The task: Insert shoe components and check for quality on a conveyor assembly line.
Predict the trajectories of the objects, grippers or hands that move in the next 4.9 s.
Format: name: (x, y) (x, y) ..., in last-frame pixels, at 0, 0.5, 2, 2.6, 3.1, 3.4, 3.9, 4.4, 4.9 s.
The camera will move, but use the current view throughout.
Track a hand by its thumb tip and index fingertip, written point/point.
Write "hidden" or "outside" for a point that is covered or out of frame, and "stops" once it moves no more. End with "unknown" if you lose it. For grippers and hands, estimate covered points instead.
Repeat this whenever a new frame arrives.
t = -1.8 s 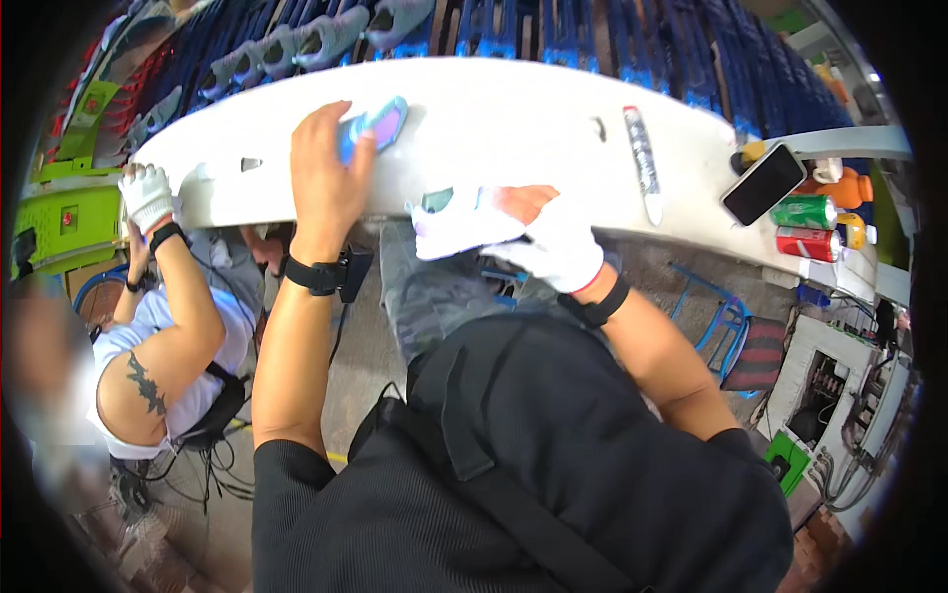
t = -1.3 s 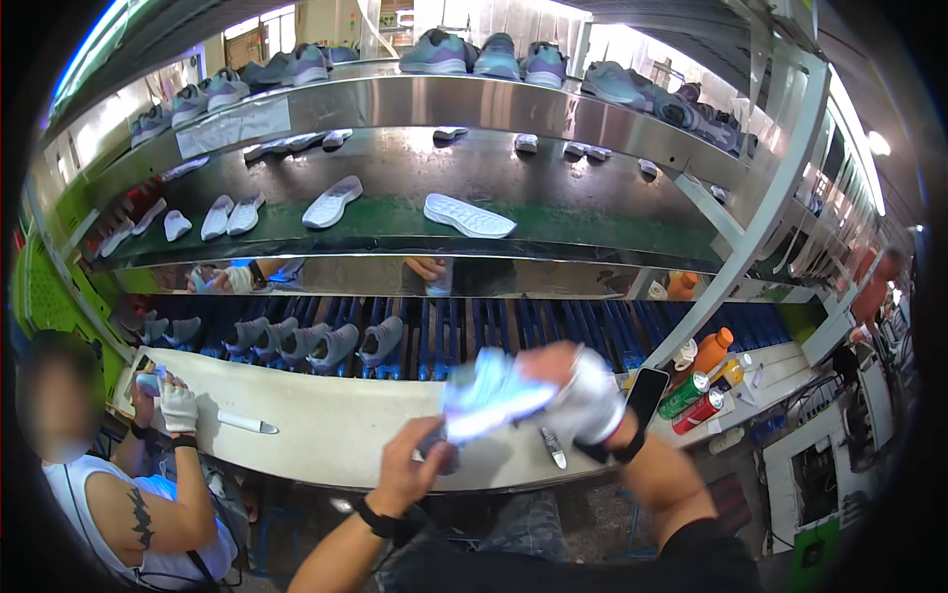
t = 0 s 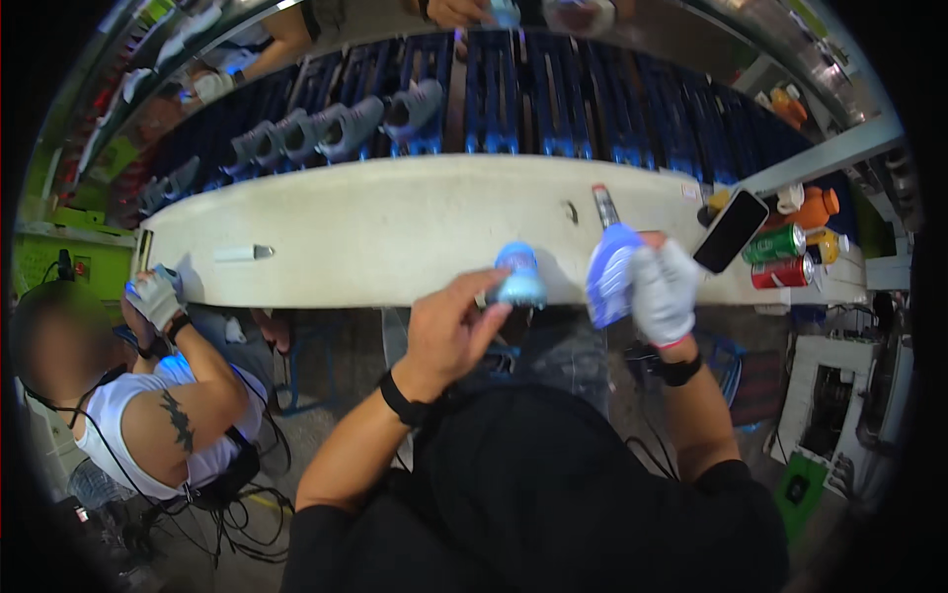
light blue and purple shoe upper: (517, 274) (529, 284) (485, 291) (499, 306) (585, 298) (580, 294) (557, 298) (575, 289) (572, 296)
white and purple shoe sole: (612, 276) (541, 319) (486, 325) (509, 334) (590, 325) (580, 319) (565, 330) (580, 317) (567, 321)
left hand: (501, 307)/(499, 278) (529, 331)/(502, 319) (481, 340)/(471, 281) (503, 361)/(491, 297) (562, 349)/(558, 309) (564, 342)/(555, 314) (563, 351)/(555, 327) (573, 335)/(558, 323) (569, 339)/(551, 308)
right hand: (636, 249)/(622, 247) (535, 334)/(549, 313) (506, 335)/(521, 312) (522, 329)/(540, 309) (578, 349)/(589, 281) (567, 330)/(587, 285) (530, 344)/(566, 297) (578, 353)/(582, 296) (575, 333)/(577, 307)

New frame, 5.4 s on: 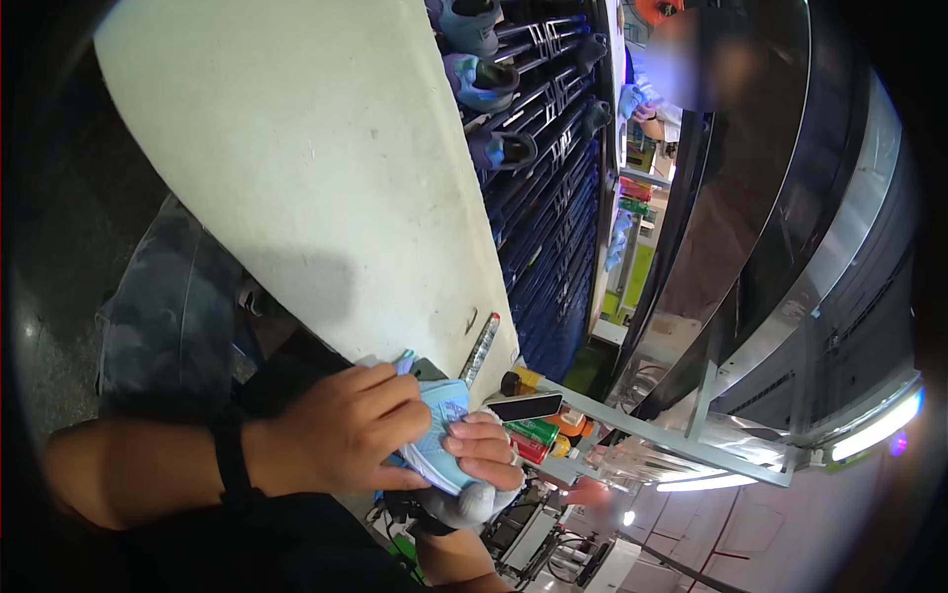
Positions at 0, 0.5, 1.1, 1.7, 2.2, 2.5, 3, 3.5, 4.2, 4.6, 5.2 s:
light blue and purple shoe upper: (438, 423) (440, 413) (404, 391) (457, 350) (474, 314) (484, 353) (465, 391) (372, 369) (690, 372) (882, 243) hidden
white and purple shoe sole: (430, 471) (434, 461) (411, 414) (472, 362) (482, 339) (506, 358) (456, 421) (352, 412) (662, 395) hidden hidden
left hand: (421, 482)/(406, 434) (407, 472)/(398, 430) (358, 393)/(426, 369) (411, 378)/(461, 324) (436, 349)/(454, 276) (460, 383)/(482, 319) (395, 427)/(499, 365) (324, 430)/(412, 344) (354, 368)/(382, 295) (56, 407)/(45, 364) (479, 280)/(493, 237)
right hand: (472, 477)/(468, 464) (488, 482)/(473, 460) (475, 348)/(476, 343) (429, 397)/(518, 303) (535, 327)/(521, 299) (542, 354)/(524, 305) (439, 442)/(489, 368) (356, 405)/(406, 365) (639, 411)/(686, 397) (870, 233)/(864, 231) (701, 258)/(702, 241)

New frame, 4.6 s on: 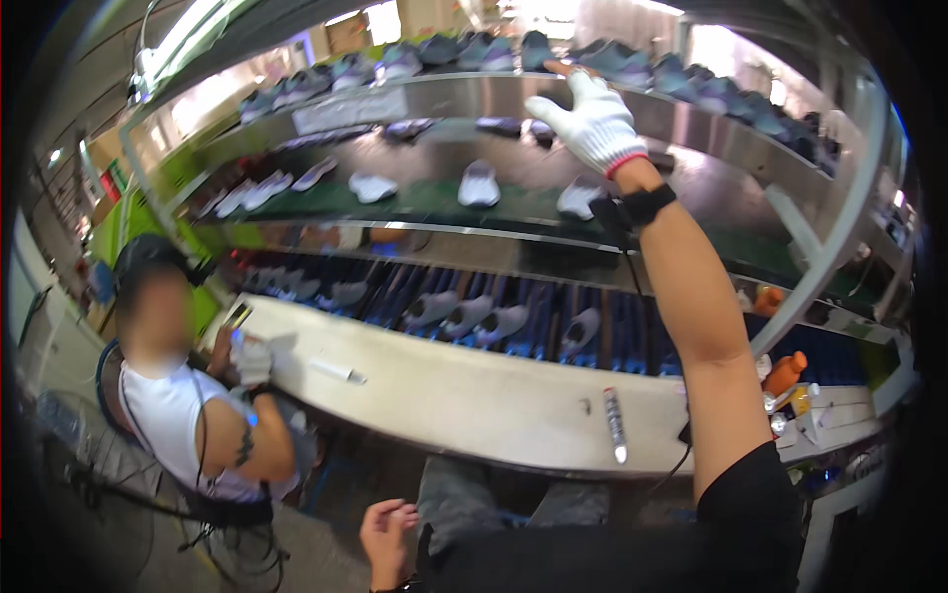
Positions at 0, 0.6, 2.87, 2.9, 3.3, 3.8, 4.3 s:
light blue and purple shoe upper: (581, 332) (581, 332) (574, 442) (574, 443) (570, 442) (547, 442) (538, 444)
white and purple shoe sole: (581, 196) (581, 196) (597, 438) (598, 438) (594, 427) (577, 437) (567, 440)
left hand: (400, 510)/(396, 502) (545, 396)/(536, 379) (565, 464)/(559, 460) (567, 467)/(560, 461) (570, 466)/(551, 457) (555, 469)/(556, 415) (541, 466)/(541, 424)
right hand: (528, 103)/(554, 65) (626, 237)/(627, 222) (574, 477)/(583, 465) (574, 477)/(584, 465) (568, 468)/(586, 463) (540, 473)/(558, 464) (547, 471)/(561, 453)

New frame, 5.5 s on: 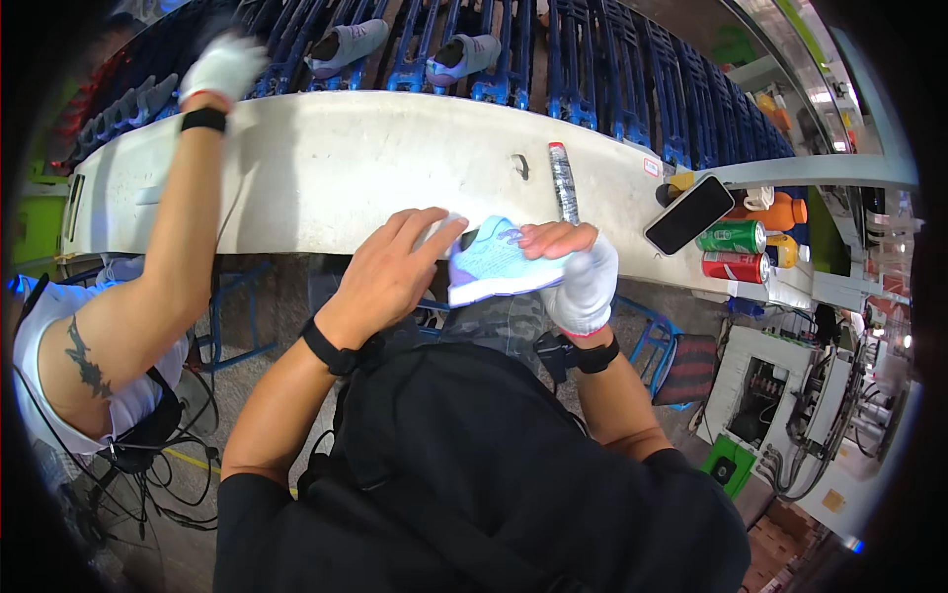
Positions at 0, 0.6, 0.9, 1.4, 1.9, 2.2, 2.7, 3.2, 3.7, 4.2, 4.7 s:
light blue and purple shoe upper: (496, 255) (447, 203) (430, 189) (487, 230) (411, 259) (410, 262) (418, 273) (424, 269) (534, 257) (532, 249) hidden
white and purple shoe sole: (507, 286) (495, 188) (462, 200) (438, 245) (417, 287) (417, 290) (431, 303) (428, 303) (528, 287) (527, 276) hidden
light blue and purple shoe upper: (464, 58) (464, 58) (464, 58) (464, 58) (464, 58) (464, 58) (464, 58) (464, 58) (464, 58) (551, 31) (391, 155)
left hand: (442, 277)/(458, 238) (445, 243)/(441, 177) (442, 226)/(413, 169) (463, 256)/(471, 190) (418, 302)/(411, 238) (422, 293)/(413, 243) (414, 316)/(422, 268) (424, 313)/(428, 255) (512, 101)/(507, 46) (487, 75)/(495, 46) (371, 173)/(379, 136)
right hand: (547, 281)/(531, 260) (457, 192)/(454, 153) (476, 150)/(464, 141) (504, 198)/(479, 154) (449, 287)/(458, 241) (447, 294)/(458, 245) (446, 301)/(456, 246) (450, 299)/(458, 246) (532, 309)/(578, 236) (533, 289)/(592, 233) unknown

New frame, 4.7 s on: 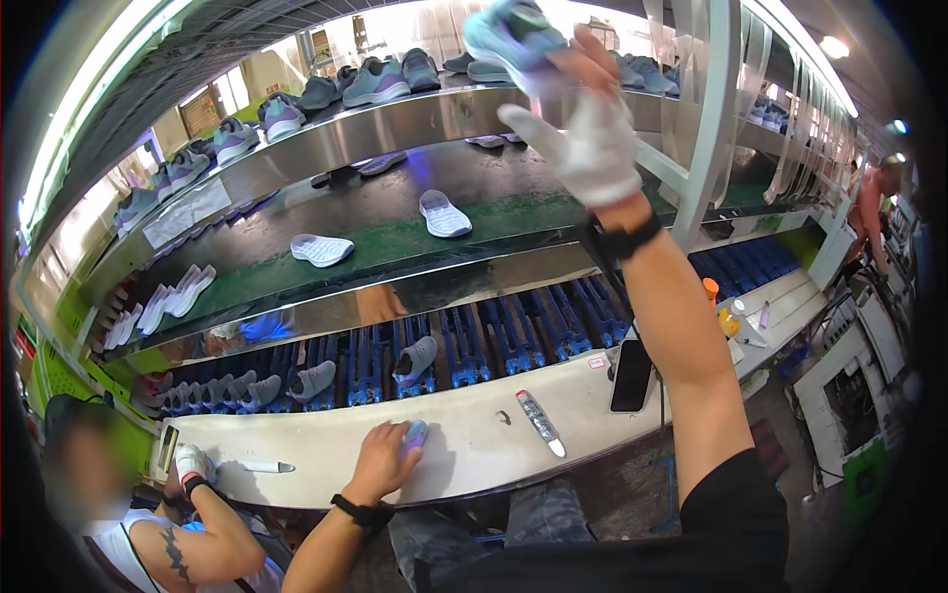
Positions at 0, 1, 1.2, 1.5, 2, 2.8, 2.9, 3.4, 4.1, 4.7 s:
light blue and purple shoe upper: (413, 437) (483, 461) (481, 468) (485, 472) (482, 475) (443, 494) (451, 496) (521, 471) (527, 481) (467, 472)
white and purple shoe sole: (443, 213) (537, 407) (492, 494) (489, 494) (484, 488) (452, 506) (459, 506) (513, 484) (518, 494) (477, 465)
left hand: (413, 451)/(411, 427) (461, 484)/(452, 476) (465, 490)/(455, 490) (480, 499)/(461, 497) (477, 495)/(454, 498) (451, 513)/(437, 471) (451, 516)/(444, 472) (505, 494)/(482, 476) (496, 508)/(484, 492) (455, 489)/(448, 449)
right hand: (520, 118)/(556, 71) (543, 403)/(544, 395) (498, 490)/(499, 480) (486, 502)/(496, 488) (482, 494)/(504, 483) (467, 506)/(481, 490) (471, 504)/(484, 486) (495, 504)/(499, 461) (505, 510)/(505, 480) (477, 463)/(470, 437)

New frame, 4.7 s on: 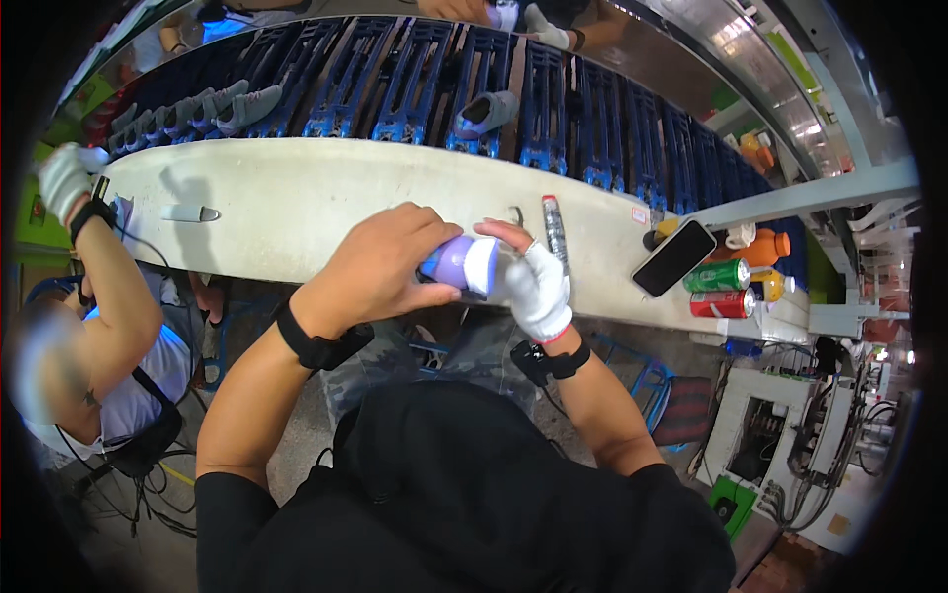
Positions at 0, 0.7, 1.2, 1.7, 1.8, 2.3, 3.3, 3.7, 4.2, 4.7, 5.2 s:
light blue and purple shoe upper: (446, 262) (461, 224) (518, 243) (420, 283) (420, 286) (429, 287) (561, 216) hidden hidden hidden hidden
white and purple shoe sole: (481, 267) (483, 227) (453, 269) (423, 312) (423, 314) (429, 316) (559, 251) hidden hidden hidden hidden
light blue and purple shoe upper: (486, 113) (486, 113) (486, 113) (486, 113) (486, 113) (486, 113) (442, 178) (385, 206) (487, 286) (445, 289) (447, 269)
white and purple shoe sole: hidden hidden hidden hidden hidden hidden outside outside outside (633, 68) (458, 318)
left hand: (444, 292)/(459, 233) (464, 256)/(440, 203) (490, 271)/(493, 214) (425, 336)/(425, 265) (422, 333)/(420, 274) (438, 329)/(436, 247) (424, 197)/(418, 158) (380, 216)/(381, 177) (470, 291)/(494, 255) (430, 308)/(454, 277) (424, 308)/(415, 298)
right hand: (485, 266)/(487, 226) (494, 179)/(478, 175) (529, 202)/(502, 181) (440, 314)/(458, 274) (439, 319)/(458, 278) (448, 321)/(463, 274) (557, 256)/(626, 197) unknown

